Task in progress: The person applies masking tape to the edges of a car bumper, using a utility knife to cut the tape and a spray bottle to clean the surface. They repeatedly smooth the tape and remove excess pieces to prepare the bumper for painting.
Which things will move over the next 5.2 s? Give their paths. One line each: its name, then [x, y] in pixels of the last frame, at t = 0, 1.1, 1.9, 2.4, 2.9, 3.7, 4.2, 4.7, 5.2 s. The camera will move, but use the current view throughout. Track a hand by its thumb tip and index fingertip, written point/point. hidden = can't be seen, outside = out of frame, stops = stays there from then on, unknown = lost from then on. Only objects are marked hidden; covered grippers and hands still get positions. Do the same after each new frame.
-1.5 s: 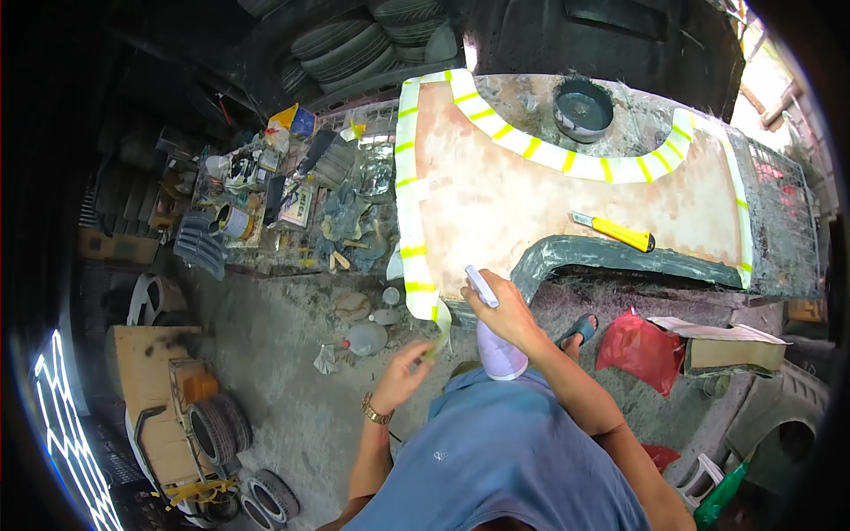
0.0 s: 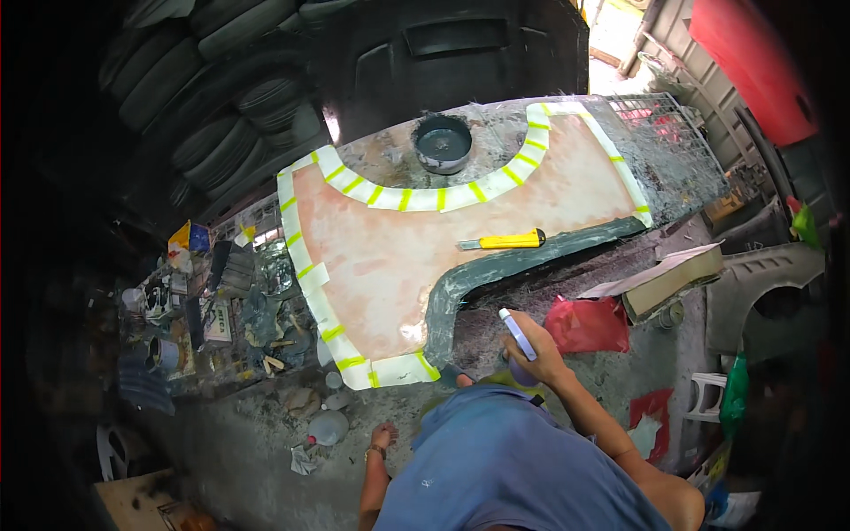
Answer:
purple spray bottle: [522, 361] [484, 321] [499, 333] [554, 301] [565, 290] [641, 278] [688, 255] [681, 189] [672, 189]
left hand: [391, 425]/[394, 423] [404, 427]/[405, 424] [404, 416]/[407, 414] [397, 406]/[400, 404] [415, 413]/[420, 411] [418, 377]/[420, 381] [402, 332]/[404, 337] [378, 302]/[380, 307] [424, 353]/[424, 358]
right hand: [505, 341]/[505, 314] [448, 280]/[452, 269] [465, 308]/[466, 290] [522, 259]/[527, 257] [524, 247]/[529, 247] [609, 247]/[610, 243] [665, 233]/[666, 233] [668, 176]/[673, 177] [653, 183]/[669, 183]

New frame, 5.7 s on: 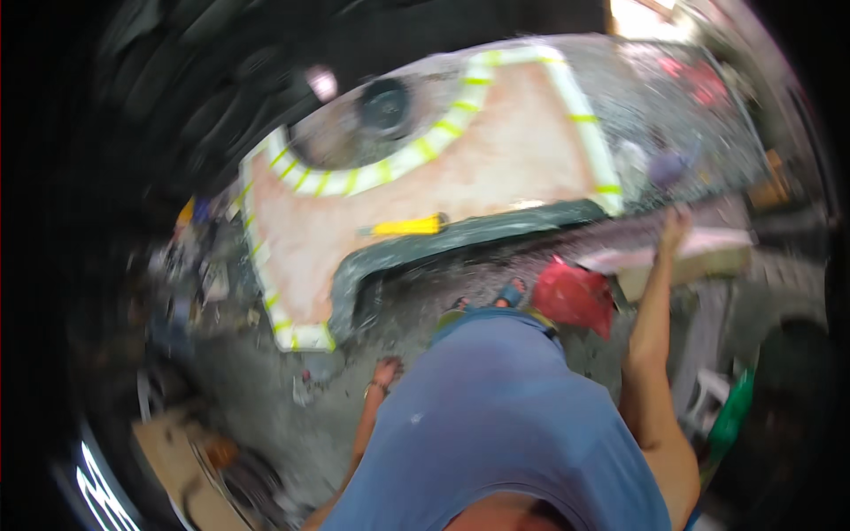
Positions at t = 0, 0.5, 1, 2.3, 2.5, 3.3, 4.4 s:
yellow utility knife: [406, 227] [406, 227] [397, 222] [422, 238] [429, 249] [424, 261] [404, 227]
white masking paper strip with yellow-green tape: [311, 337] [311, 337] [309, 337] [240, 338] [239, 343] [258, 360] [303, 299]
left hand: [397, 361]/[399, 359] [394, 374]/[390, 370] [351, 342]/[330, 335] [225, 355]/[227, 355] [225, 363]/[229, 364] [252, 385]/[255, 383] [342, 296]/[340, 292]
right hand: [666, 205]/[678, 206] [453, 251]/[441, 230] [427, 231]/[410, 211] [439, 237]/[430, 230] [446, 247]/[433, 238] [438, 263]/[426, 250] [427, 229]/[417, 215]

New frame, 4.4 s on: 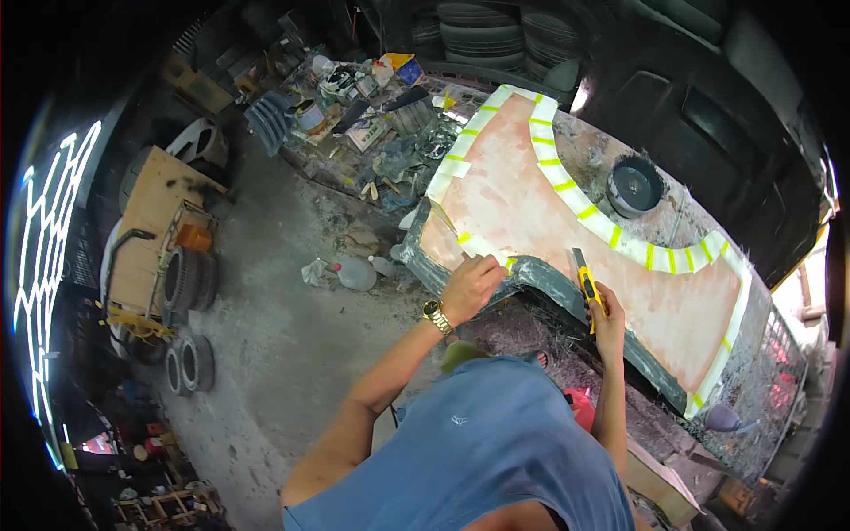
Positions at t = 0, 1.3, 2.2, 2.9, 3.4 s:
yellow utility knife: [588, 285] [570, 256] hidden [598, 268] [603, 265]
white masking paper strip with yellow-green tape: [483, 251] [497, 252] [456, 253] [395, 250] [389, 223]
left hand: [501, 279]/[504, 275] [495, 324]/[504, 321] [474, 280]/[477, 275] [370, 253]/[373, 255] [362, 223]/[364, 224]
right hand: [591, 301]/[593, 283] [463, 210]/[475, 212] [483, 181]/[487, 185] [579, 302]/[583, 298] [600, 267]/[612, 261]

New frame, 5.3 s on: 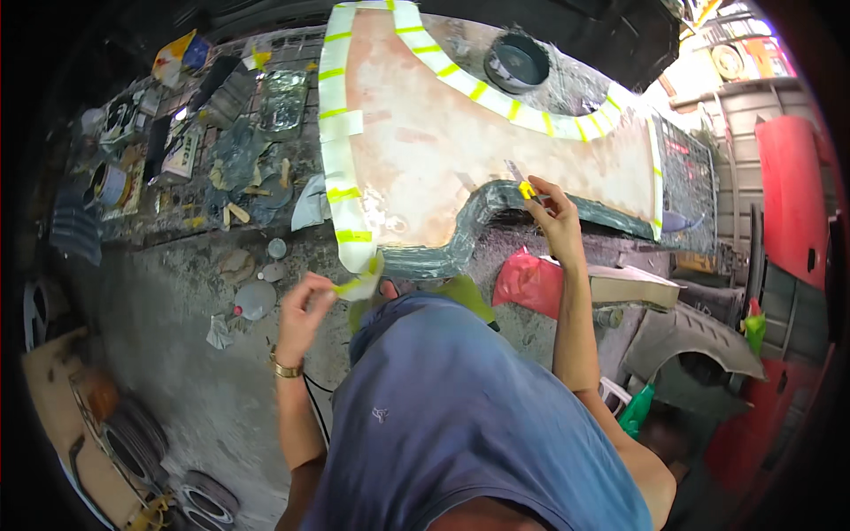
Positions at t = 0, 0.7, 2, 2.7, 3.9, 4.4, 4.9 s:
yellow utility knife: [531, 194] [559, 191] [592, 170] [592, 170] [592, 170] [591, 168] [488, 174]
white masking paper strip with yellow-green tape: [361, 281] [403, 266] stops
left hand: [331, 295]/[331, 291] [339, 330]/[340, 328] [390, 338]/[390, 339] [392, 343]/[394, 342] [399, 351]/[402, 350] [410, 365]/[413, 365] [391, 337]/[394, 336]
right hand: [525, 205]/[528, 182] [551, 199]/[548, 180] [490, 212]/[492, 174] [472, 220]/[464, 182] [481, 185]/[470, 174] [601, 176]/[595, 158] [506, 164]/[490, 162]

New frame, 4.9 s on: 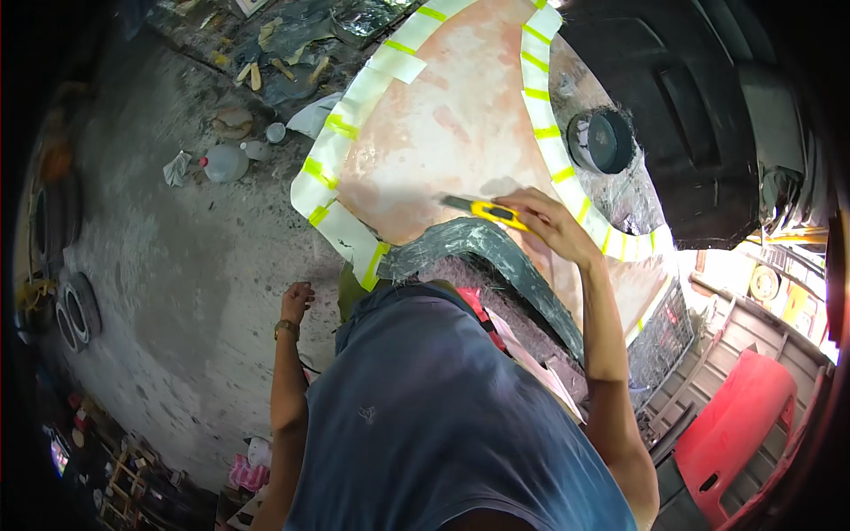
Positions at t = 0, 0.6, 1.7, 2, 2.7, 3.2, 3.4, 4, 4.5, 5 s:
yellow utility knife: [495, 212] [475, 192] [463, 192] [466, 193] [466, 191] [466, 192] [468, 196] [464, 193] [464, 192] [468, 199]
left hand: [307, 283]/[310, 283] [316, 301]/[316, 299] [362, 272]/[361, 264] [413, 236]/[410, 229] [417, 226]/[411, 208] [420, 218]/[412, 203] [423, 221]/[413, 205] [416, 232]/[405, 214] [420, 216]/[410, 204] [425, 223]/[419, 212]
right hand: [519, 217]/[506, 203] [491, 183]/[473, 182] [473, 195]/[461, 184] [479, 195]/[463, 185] [476, 189]/[454, 183] [476, 191]/[454, 185] [478, 193]/[456, 189] [471, 189]/[452, 184] [473, 191]/[452, 188] [479, 195]/[457, 195]

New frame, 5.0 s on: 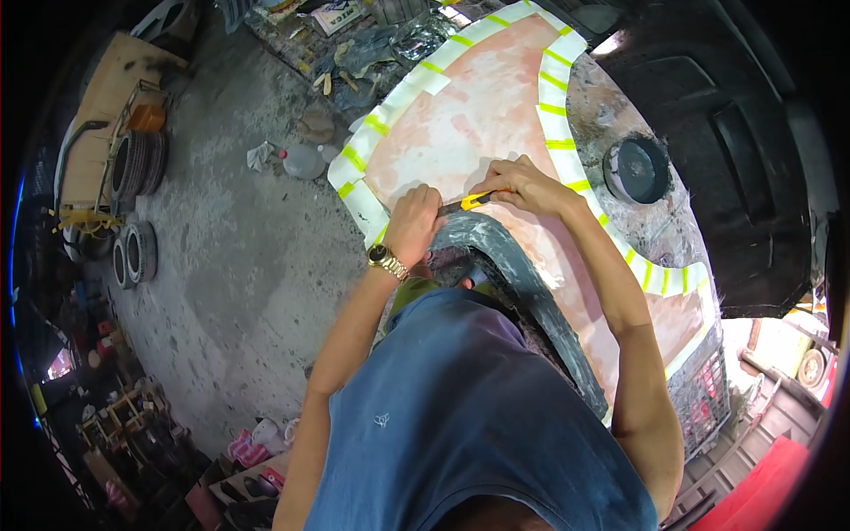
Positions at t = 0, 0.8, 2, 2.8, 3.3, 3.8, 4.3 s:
yellow utility knife: [479, 199] [528, 196] [507, 211] [489, 196] [490, 203] [514, 205] [512, 208]
left hand: [443, 220]/[437, 207] [444, 230]/[440, 231] [431, 233]/[433, 221] [444, 219]/[441, 207] [447, 217]/[443, 213] [444, 226]/[443, 212] [446, 216]/[444, 215]
right hand: [493, 200]/[473, 196] [545, 210]/[535, 188] [513, 220]/[504, 203] [489, 203]/[472, 193] [495, 210]/[478, 204] [516, 217]/[504, 198] [513, 220]/[504, 199]

